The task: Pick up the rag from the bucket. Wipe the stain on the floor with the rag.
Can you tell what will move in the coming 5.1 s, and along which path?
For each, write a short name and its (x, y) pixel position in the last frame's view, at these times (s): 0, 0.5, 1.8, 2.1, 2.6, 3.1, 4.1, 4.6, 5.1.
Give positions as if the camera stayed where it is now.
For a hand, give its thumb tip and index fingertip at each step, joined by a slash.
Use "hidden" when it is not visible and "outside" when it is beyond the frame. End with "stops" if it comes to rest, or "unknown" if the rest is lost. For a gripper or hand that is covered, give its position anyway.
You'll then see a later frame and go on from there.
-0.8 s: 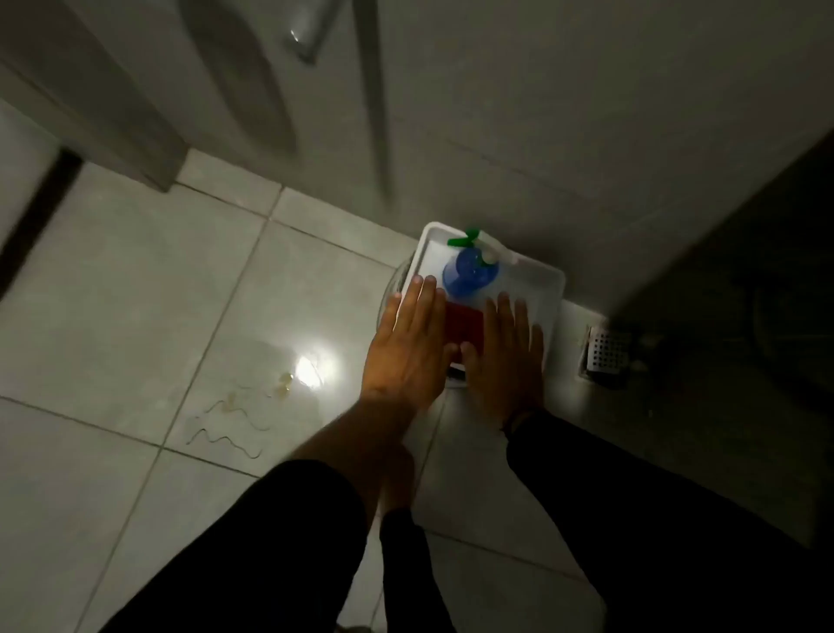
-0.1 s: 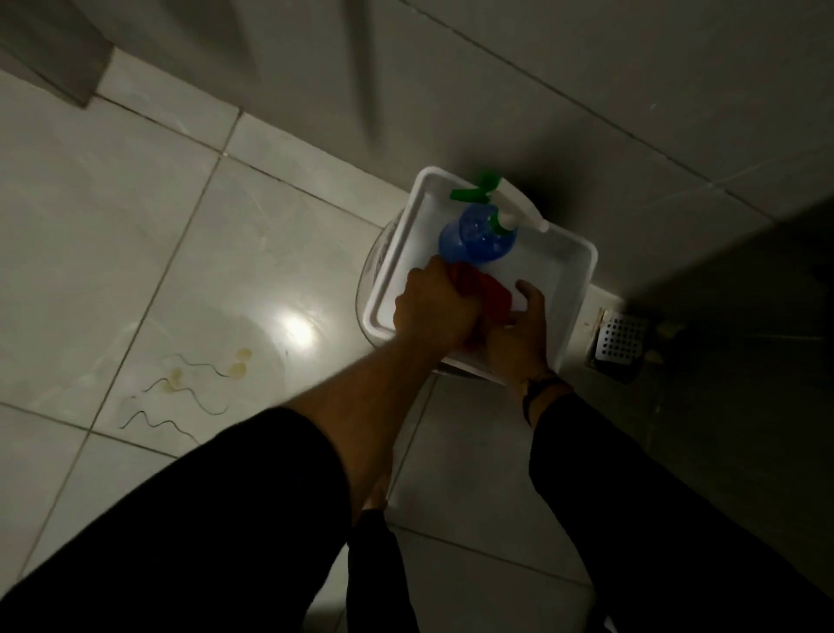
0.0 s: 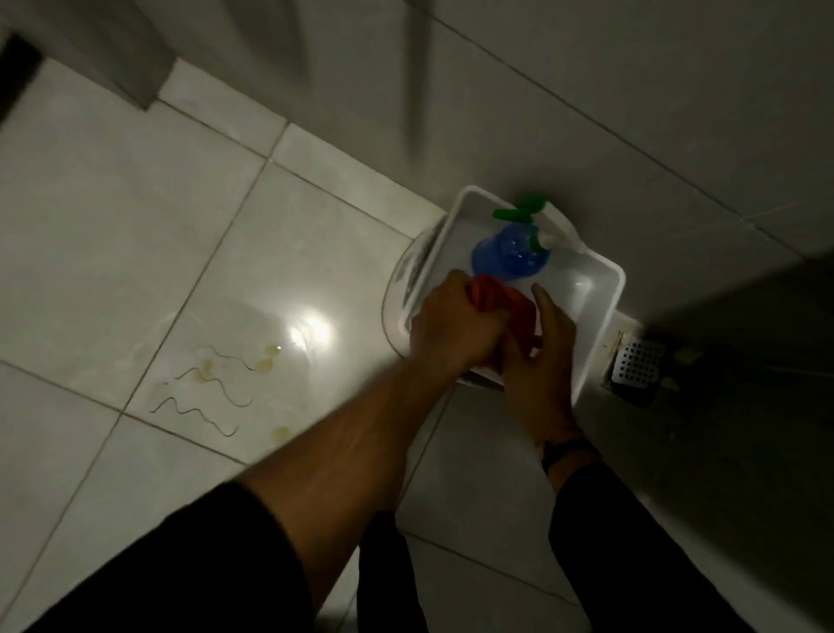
red rag: (503, 312) (243, 376) (187, 430) (225, 398) (276, 440) (266, 368) (196, 354) (154, 347) (220, 352)
left hand: (510, 305)/(487, 293) (135, 368)/(182, 381) (154, 468)/(117, 458) stops
right hand: (506, 329)/(536, 288) (191, 395)/(200, 344) (183, 452)/(154, 431) (209, 422)/(197, 396) (263, 458)/(247, 427) (252, 379)/(245, 344) (192, 386)/(179, 354) (147, 371)/(128, 341) (196, 372)/(192, 343)

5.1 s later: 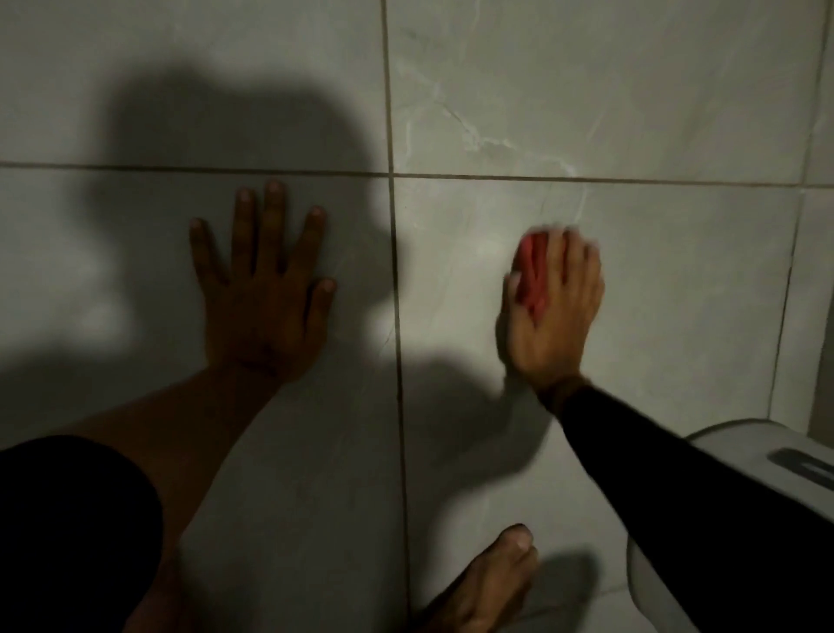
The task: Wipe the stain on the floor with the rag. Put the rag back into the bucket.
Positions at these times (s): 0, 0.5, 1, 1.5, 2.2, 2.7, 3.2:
red rag: (551, 274) (476, 464) (472, 300) (442, 307) outside outside outside
left hand: (325, 279)/(305, 207) (326, 278)/(308, 205) (321, 280)/(306, 209) (325, 281)/(308, 211) outside outside outside
right hand: (513, 259)/(541, 223) (444, 464)/(462, 415) (459, 325)/(473, 274) (419, 330)/(427, 266) outside outside outside

